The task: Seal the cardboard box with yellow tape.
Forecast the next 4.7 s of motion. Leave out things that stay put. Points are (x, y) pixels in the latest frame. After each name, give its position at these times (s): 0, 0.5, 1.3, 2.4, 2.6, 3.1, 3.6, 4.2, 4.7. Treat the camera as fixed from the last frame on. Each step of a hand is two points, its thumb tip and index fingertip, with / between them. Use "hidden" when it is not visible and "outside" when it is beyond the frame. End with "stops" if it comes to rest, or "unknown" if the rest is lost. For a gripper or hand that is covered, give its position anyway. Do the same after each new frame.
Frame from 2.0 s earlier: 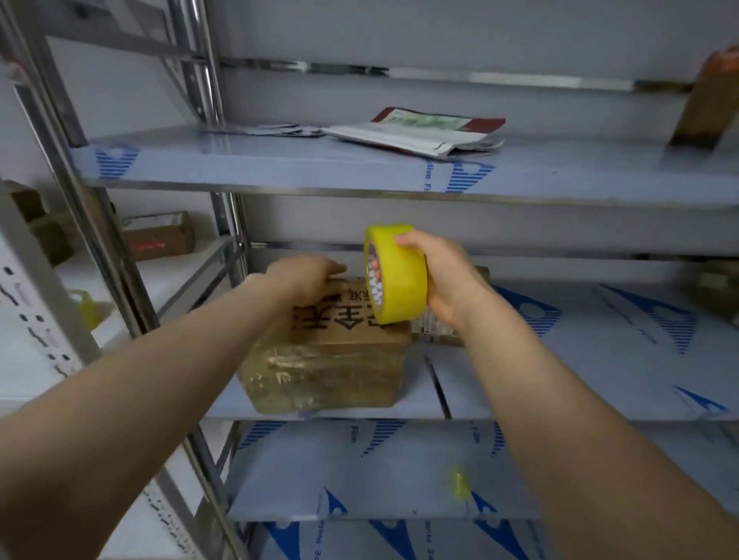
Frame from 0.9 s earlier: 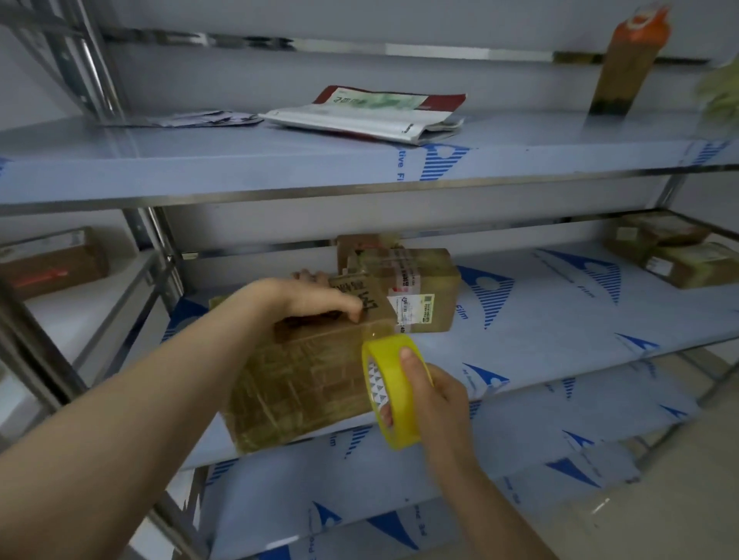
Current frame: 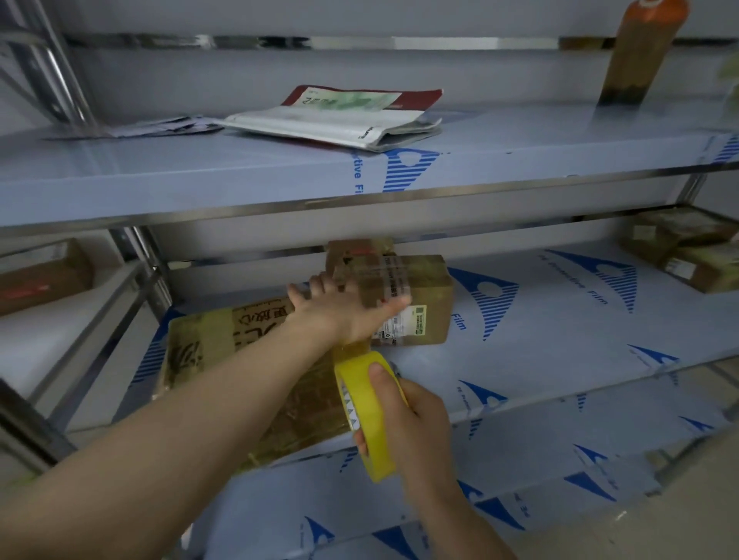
large cardboard box with black Chinese print: (271, 375) (268, 370) (263, 432) (252, 393) (257, 391) (264, 391) (258, 388) (256, 381) (258, 388)
yellow tape roll: (369, 413) (364, 413) (310, 335) (334, 425) (340, 487) (343, 483) (343, 474) (341, 466) (344, 460)
left hand: (404, 297)/(352, 281) (377, 298)/(365, 272) (257, 337)/(254, 329) (309, 418)/(283, 334) (306, 420)/(283, 334) (334, 305)/(301, 281) (342, 298)/(314, 298) (358, 322)/(319, 305) (323, 294)/(308, 308)
right hand: (367, 364)/(359, 412) (367, 360)/(359, 418) (292, 308)/(288, 319) (317, 375)/(326, 421) (335, 433)/(330, 493) (333, 444)/(342, 498) (333, 437)/(336, 488) (330, 423)/(334, 478) (334, 419)/(343, 471)

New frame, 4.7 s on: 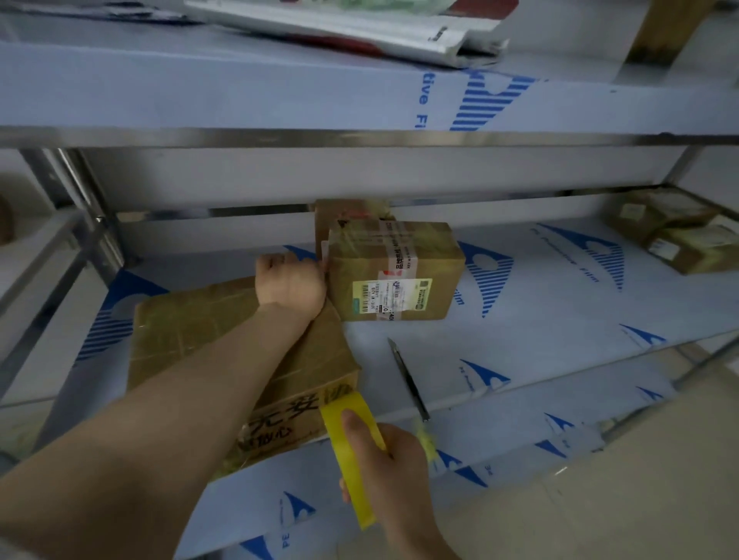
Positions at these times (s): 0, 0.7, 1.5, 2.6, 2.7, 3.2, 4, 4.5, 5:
large cardboard box with black Chinese print: (240, 369) (229, 376) (238, 348) (227, 345) (228, 351) (228, 353) (223, 360) (228, 425) (226, 373)
yellow tape roll: (353, 458) (348, 465) (291, 240) (338, 418) (341, 412) (344, 416) (345, 412) (342, 382) (268, 268)
left hand: (318, 262)/(298, 277) (303, 395)/(298, 334) (268, 241)/(261, 254) (312, 217)/(283, 241) (315, 214)/(292, 254) (357, 250)/(297, 234) (387, 307)/(329, 237) (264, 328)/(256, 325) (305, 434)/(262, 323)
right hand: (341, 412)/(351, 470) (343, 401)/(342, 465) (282, 189)/(281, 227) (329, 378)/(326, 426) (328, 367)/(327, 414) (329, 364)/(333, 418) (329, 353)/(332, 401) (308, 354)/(305, 346) (238, 234)/(259, 259)

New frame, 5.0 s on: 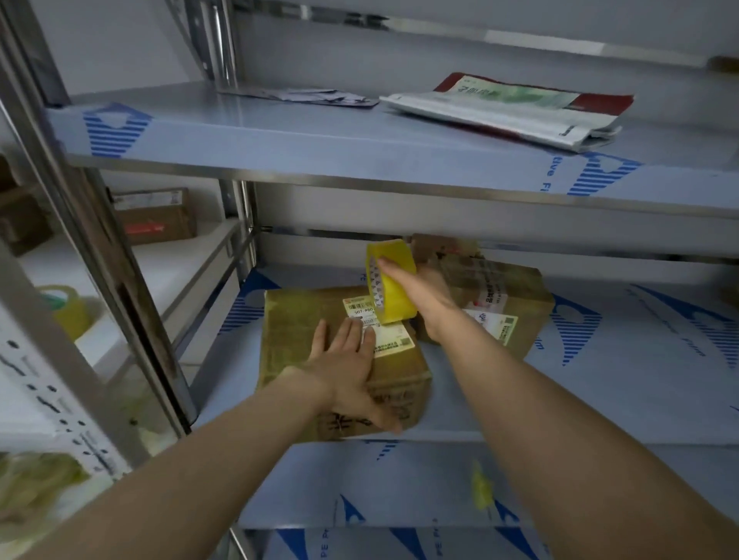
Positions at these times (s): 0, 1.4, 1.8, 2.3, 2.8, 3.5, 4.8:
large cardboard box with black Chinese print: (341, 358) (337, 357) (331, 358) (336, 354) (337, 347) (339, 355) (332, 336)
yellow tape roll: (390, 281) (420, 471) (415, 460) (417, 464) (416, 461) (413, 464) (426, 258)
left hand: (398, 421)/(370, 326) (421, 302)/(387, 268) (394, 289)/(380, 286) (449, 326)/(416, 291) (464, 351)/(403, 308) (442, 314)/(394, 305) (394, 324)/(371, 250)
right hand: (374, 251)/(384, 273) (414, 430)/(418, 476) (409, 427)/(414, 465) (410, 423)/(405, 458) (410, 421)/(416, 456) (407, 422)/(405, 451) (428, 194)/(427, 218)

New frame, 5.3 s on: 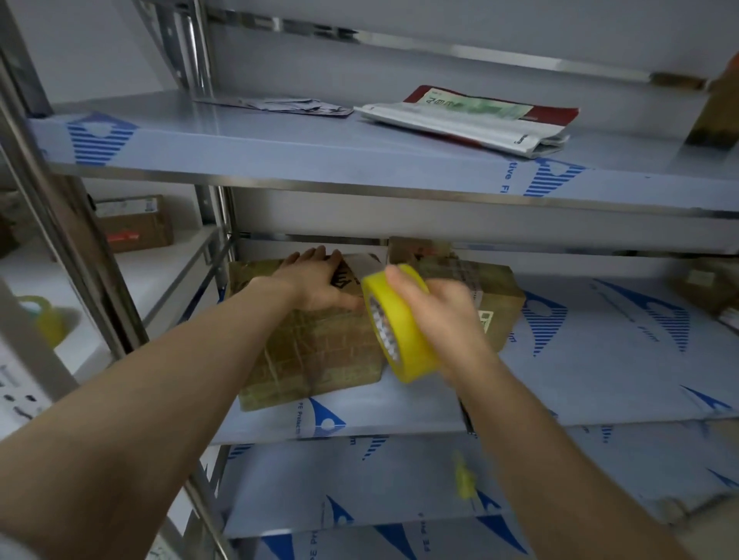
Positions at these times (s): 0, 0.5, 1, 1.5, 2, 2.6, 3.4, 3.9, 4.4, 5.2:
large cardboard box with black Chinese print: (309, 331) (311, 333) (305, 330) (307, 327) (307, 324) (313, 373) (302, 344) (306, 345) (299, 343) (297, 346)
yellow tape roll: (401, 322) (385, 364) (388, 364) (386, 365) (385, 363) (409, 343) (348, 276) (391, 442) (382, 441) (379, 442)
left hand: (364, 302)/(339, 249) (397, 255)/(358, 245) (386, 240)/(359, 242) (398, 264)/(358, 253) (426, 271)/(374, 245) (352, 309)/(359, 281) (361, 364)/(331, 303) (346, 363)/(331, 303) (367, 277)/(336, 267) (390, 318)/(361, 287)
right hand: (384, 263)/(389, 306) (383, 329)/(380, 356) (385, 328)/(381, 350) (383, 328)/(378, 346) (383, 323)/(379, 342) (389, 321)/(386, 325) (335, 251)/(344, 277) (380, 396)/(387, 435) (371, 391)/(390, 430) (367, 389)/(388, 426)

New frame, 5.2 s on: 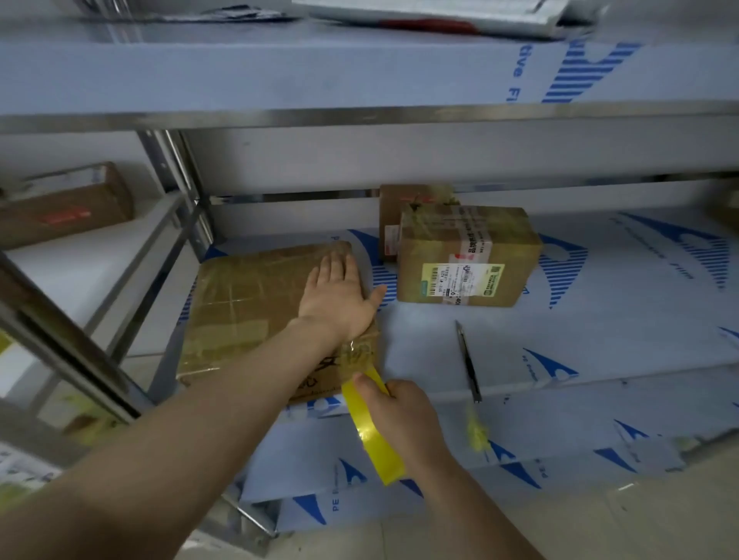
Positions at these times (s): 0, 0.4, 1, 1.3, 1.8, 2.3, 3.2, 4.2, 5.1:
large cardboard box with black Chinese print: (277, 323) (276, 318) (291, 330) (273, 330) (290, 315) (284, 314) (289, 315) (317, 377) (322, 334)
yellow tape roll: (373, 428) (373, 428) (388, 424) (386, 329) (375, 349) (363, 386) (387, 379) (389, 299) (386, 288)
left hand: (380, 283)/(346, 249) (388, 296)/(360, 267) (338, 324)/(340, 282) (328, 258)/(319, 281) (321, 226)/(323, 221) (365, 199)/(337, 216) (394, 220)/(358, 221) (327, 296)/(313, 296) (363, 377)/(334, 281)
right hand: (357, 369)/(382, 410) (356, 366)/(367, 408) (371, 369)/(377, 387) (391, 262)/(364, 264) (350, 278)/(354, 335) (355, 348)/(350, 378) (373, 332)/(377, 363) (370, 262)/(358, 275) (352, 233)/(378, 275)

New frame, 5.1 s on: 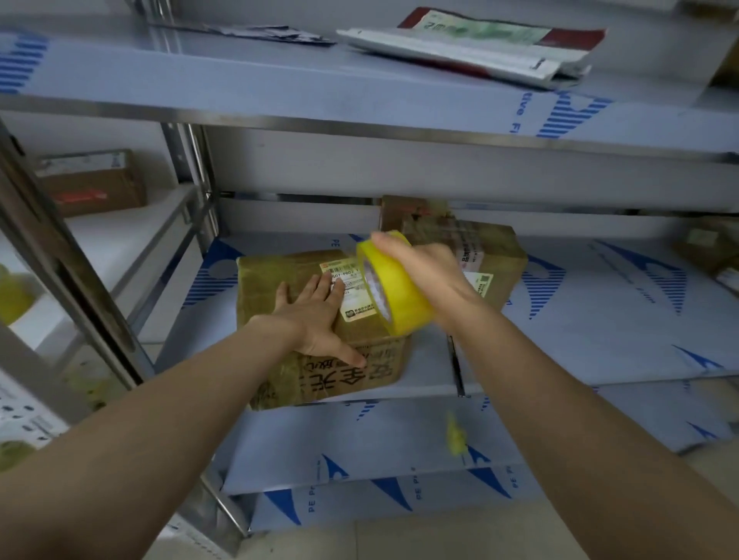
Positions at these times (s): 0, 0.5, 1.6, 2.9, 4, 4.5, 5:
large cardboard box with black Chinese print: (323, 327) (322, 326) (308, 314) (320, 305) stops
yellow tape roll: (393, 283) (412, 427) (406, 419) (387, 413) (369, 413) stops
thin dark utility knife: (455, 365) (455, 365) (455, 365) (455, 365) (427, 339) (442, 350) (456, 359)
left hand: (363, 363)/(340, 277) (373, 348)/(341, 281) (432, 320)/(400, 278) (389, 352)/(370, 367) (367, 353)/(360, 356) stops
right hand: (369, 232)/(385, 272) (405, 375)/(427, 420) (395, 362)/(406, 399) (388, 376)/(386, 385) (430, 339)/(425, 349) unknown

